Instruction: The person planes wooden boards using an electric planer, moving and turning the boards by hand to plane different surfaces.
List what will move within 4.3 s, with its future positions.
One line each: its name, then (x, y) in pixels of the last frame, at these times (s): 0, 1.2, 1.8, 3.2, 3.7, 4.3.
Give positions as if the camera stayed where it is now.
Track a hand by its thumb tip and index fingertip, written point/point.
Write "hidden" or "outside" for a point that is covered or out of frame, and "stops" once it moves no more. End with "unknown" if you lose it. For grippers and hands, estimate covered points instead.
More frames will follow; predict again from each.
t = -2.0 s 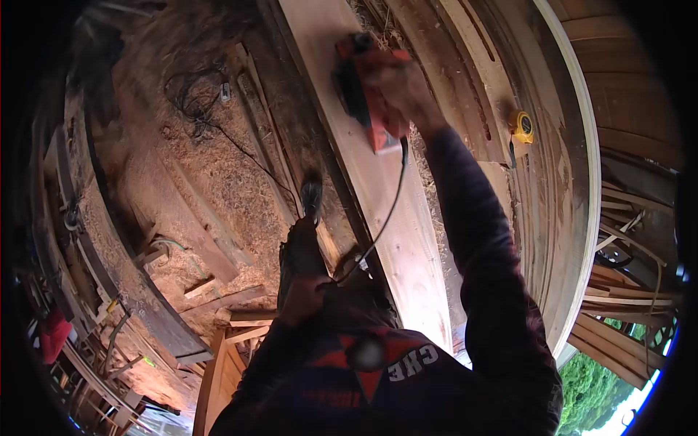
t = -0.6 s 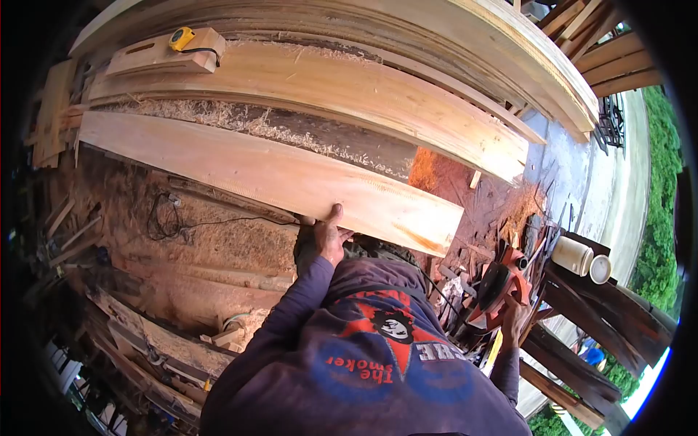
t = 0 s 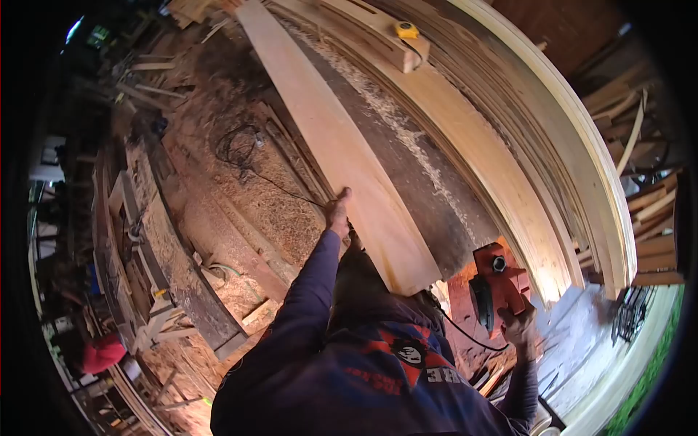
red electric planer with cord: (499, 286) (483, 269) (436, 188) (489, 155) stops
long pale wooden board: (338, 153) (353, 122) (309, 74) stops
yellow tape measure: (406, 31) (406, 31) (406, 31) (406, 21) (528, 23) (550, 60)
short wooden block with smooth slot: (373, 26) (373, 26) (373, 26) (363, 10) (364, 18) (364, 19)
left hand: (349, 189)/(351, 191) (392, 175)/(381, 193) (333, 62)/(331, 75) (357, 11)/(355, 16) (364, 13)/(357, 18) (363, 15)/(360, 24)
right hand: (502, 314)/(505, 308) (484, 288)/(489, 278) (431, 196)/(444, 191) (391, 27)/(401, 17) (522, 20)/(529, 18) (538, 60)/(549, 50)

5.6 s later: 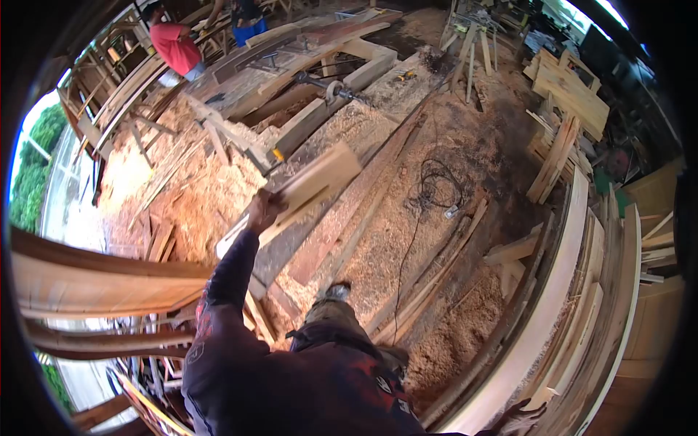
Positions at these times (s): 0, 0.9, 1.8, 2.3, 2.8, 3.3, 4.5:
short wooden block with smooth slot: (294, 196) (285, 184) (279, 195) stops
short wooden block with rough slot: (576, 338) (576, 338) (564, 348) (412, 283) (281, 220) (297, 215) hidden
left hand: (286, 206)/(277, 203) (293, 194)/(287, 187) (478, 370)/(483, 347) (367, 353)/(367, 317) (268, 290)/(270, 279) (253, 261)/(261, 272) (548, 383)/(537, 377)
right hand: (532, 399)/(547, 403) (498, 370)/(524, 381) (525, 380)/(532, 377) (367, 339)/(373, 327) (242, 283)/(274, 264) (311, 298)/(336, 285) outside

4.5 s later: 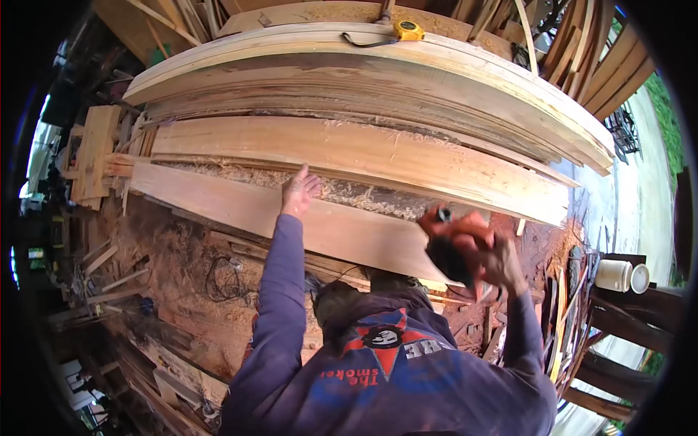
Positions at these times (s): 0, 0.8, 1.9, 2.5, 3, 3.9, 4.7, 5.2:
red electric planer with cord: (458, 245) (475, 308) (428, 320) (425, 312) (402, 266) (355, 239) (172, 195) (219, 210)
long wooden board with pencil marks: (354, 153) (383, 143) (379, 143) (324, 232) (296, 218) (284, 209) stops
left hand: (305, 164)/(309, 171) (297, 132)/(297, 133) (339, 115)/(316, 109) (302, 199)/(291, 197) (266, 201)/(252, 187) (309, 337)/(308, 343) (148, 193)/(148, 192) (207, 206)/(202, 199)
right hand: (470, 252)/(465, 247) (484, 317)/(490, 308) (419, 340)/(431, 328) (426, 328)/(438, 322) (404, 278)/(417, 268) (364, 257)/(367, 250) (160, 202)/(162, 200) (222, 223)/(220, 218)

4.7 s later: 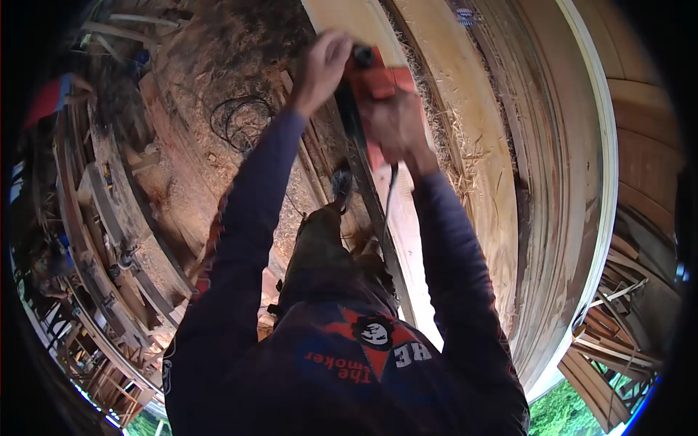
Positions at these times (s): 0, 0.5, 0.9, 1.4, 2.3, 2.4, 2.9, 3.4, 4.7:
red electric planer with cord: (376, 100) (430, 265) (436, 329) (420, 218) (370, 91) (401, 156) (445, 326) (438, 222) (449, 266)
left hand: (353, 44)/(347, 33) (428, 245)/(433, 231) (434, 326)/(447, 319) (409, 200)/(421, 182) (357, 42)/(359, 29) (392, 118)/(391, 102) (443, 320)/(449, 308) (420, 190)/(427, 169) (425, 247)/(450, 238)
right hand: (367, 106)/(368, 103) (420, 284)/(421, 272) (430, 348)/(433, 348) (404, 253)/(413, 244) (363, 91)/(360, 84) (393, 168)/(391, 153) (433, 346)/(438, 341) (420, 243)/(426, 232) (432, 297)/(440, 280)

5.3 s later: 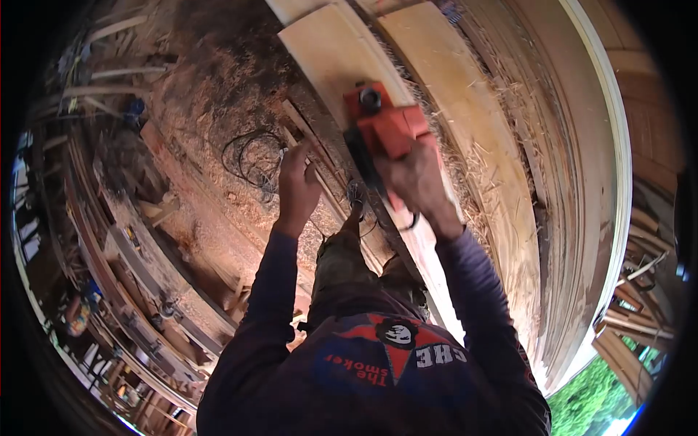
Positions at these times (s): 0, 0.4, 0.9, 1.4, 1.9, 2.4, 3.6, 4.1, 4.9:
red electric planer with cord: (387, 136) (335, 67) (453, 301) (457, 306) (387, 188) (299, 54) (440, 243) (338, 59) (470, 291)
left hand: (312, 166)/(311, 143) (281, 223)/(275, 210) (451, 308)/(460, 293) (451, 307)/(462, 299) (329, 202)/(318, 188) (335, 174)/(304, 154) (378, 284)/(377, 282) (371, 242)/(362, 223) (370, 296)/(373, 290)
right hand: (383, 157)/(386, 150) (312, 38)/(308, 40) (450, 323)/(452, 321) (450, 332)/(455, 331) (387, 215)/(393, 210) (285, 33)/(278, 34) (436, 266)/(441, 261) (328, 40)/(331, 47) (467, 306)/(469, 292)

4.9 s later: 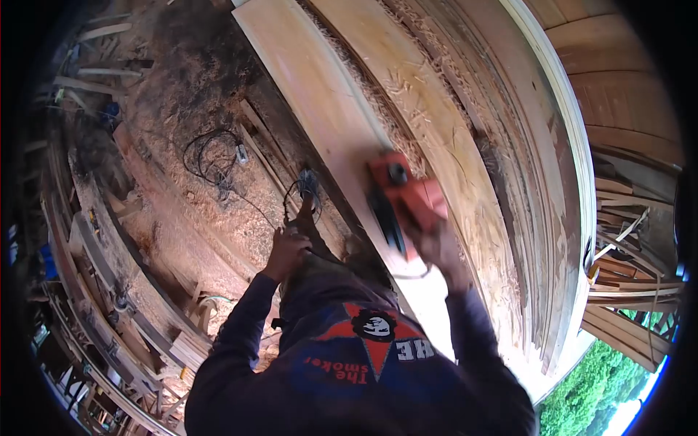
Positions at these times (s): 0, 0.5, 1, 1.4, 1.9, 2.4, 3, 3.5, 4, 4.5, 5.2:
red electric planer with cord: (404, 202) (439, 267) (319, 52) (315, 44) (450, 296) (400, 200) (302, 41) (430, 292) (444, 332) (352, 188) (422, 300)
left hand: (306, 252)/(308, 246) (350, 296)/(354, 290) (307, 227)/(305, 221) (285, 216)/(284, 213) (362, 320)/(363, 315) (345, 297)/(343, 292) (273, 209)/(272, 205) (351, 318)/(350, 313) (378, 349)/(381, 345) (334, 318)/(333, 312) (353, 336)/(351, 332)
right hand: (404, 221)/(404, 206) (440, 297)/(441, 294) (319, 44)/(312, 43) (305, 24)/(303, 25) (450, 322)/(452, 318) (407, 221)/(405, 213) (290, 23)/(288, 21) (430, 307)/(432, 292) (442, 353)/(446, 349) (347, 200)/(344, 186) (419, 311)/(415, 297)

